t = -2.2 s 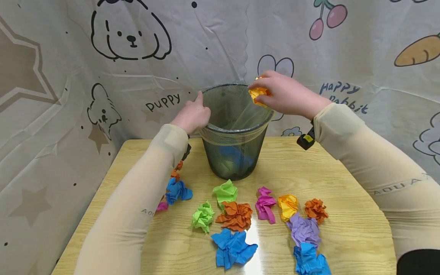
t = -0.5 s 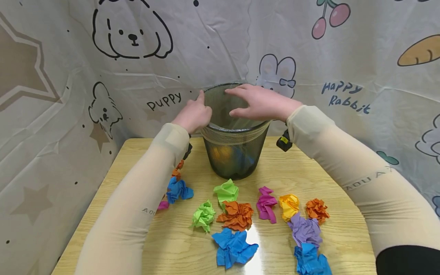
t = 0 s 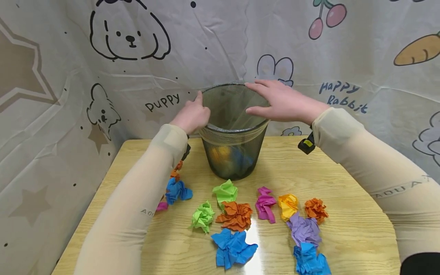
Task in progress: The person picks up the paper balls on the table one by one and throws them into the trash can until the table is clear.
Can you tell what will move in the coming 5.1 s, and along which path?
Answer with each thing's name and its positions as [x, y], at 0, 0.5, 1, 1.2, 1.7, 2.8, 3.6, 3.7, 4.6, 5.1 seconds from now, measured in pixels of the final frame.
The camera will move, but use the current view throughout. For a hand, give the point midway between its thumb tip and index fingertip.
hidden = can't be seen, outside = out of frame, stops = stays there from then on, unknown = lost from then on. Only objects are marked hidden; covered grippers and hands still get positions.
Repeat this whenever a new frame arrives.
magenta crumpled paper ball: [265, 205] [265, 205] [265, 205] [265, 205] [265, 205] [265, 205] [264, 205] [264, 205] [269, 180] [286, 156]
right hand: [241, 99] [265, 108] [277, 128] [277, 141] [266, 169] [250, 195] [251, 202] [252, 202] [258, 180] [276, 157]

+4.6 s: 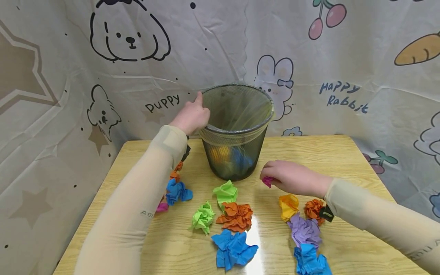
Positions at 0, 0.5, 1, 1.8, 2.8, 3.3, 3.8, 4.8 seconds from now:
magenta crumpled paper ball: [269, 181] [286, 157] [298, 136] [275, 96] [233, 102] [240, 155] stops
right hand: [259, 181] [276, 157] [287, 136] [267, 96] [223, 102] [220, 103] [230, 105] [258, 169]

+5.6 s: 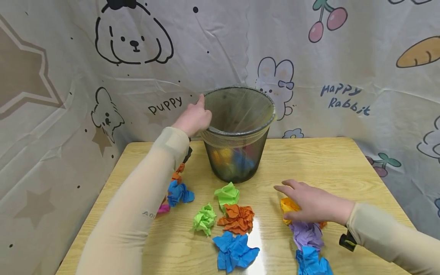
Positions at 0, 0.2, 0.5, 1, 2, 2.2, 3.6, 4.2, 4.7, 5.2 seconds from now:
yellow crumpled paper ball: [289, 209] [289, 209] [288, 211] [287, 213] [281, 209] [282, 202] [305, 136] [302, 113] [282, 97] [259, 93]
right hand: [271, 198] [272, 202] [271, 206] [271, 209] [270, 209] [269, 202] [288, 145] [286, 122] [267, 107] [245, 103]

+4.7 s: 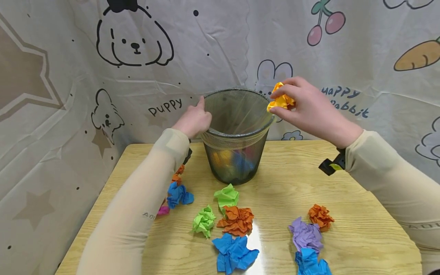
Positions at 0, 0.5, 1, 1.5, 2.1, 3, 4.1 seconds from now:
yellow crumpled paper ball: [281, 99] [258, 95] [237, 105] [232, 115] [239, 167] stops
right hand: [266, 109] [245, 105] [225, 113] [221, 119] [226, 111] [271, 119] [301, 193]

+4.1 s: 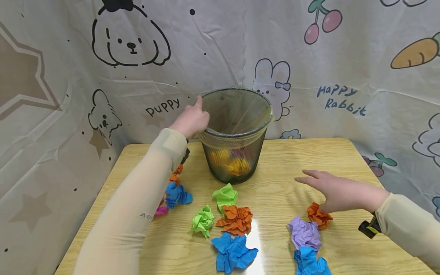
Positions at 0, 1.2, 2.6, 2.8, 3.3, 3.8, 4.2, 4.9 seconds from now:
small dark orange paper ball: [318, 216] [316, 215] [316, 193] [316, 183] [317, 164] [321, 139] [321, 121] [284, 107]
right hand: [299, 192] [302, 215] [302, 193] [302, 185] [302, 165] [305, 138] [305, 121] [271, 107]

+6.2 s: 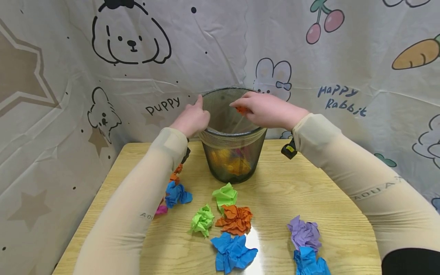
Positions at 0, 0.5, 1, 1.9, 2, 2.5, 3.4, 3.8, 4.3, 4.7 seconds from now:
small dark orange paper ball: [242, 109] [236, 155] stops
right hand: [232, 111] [233, 110] [242, 109] [262, 124] unknown

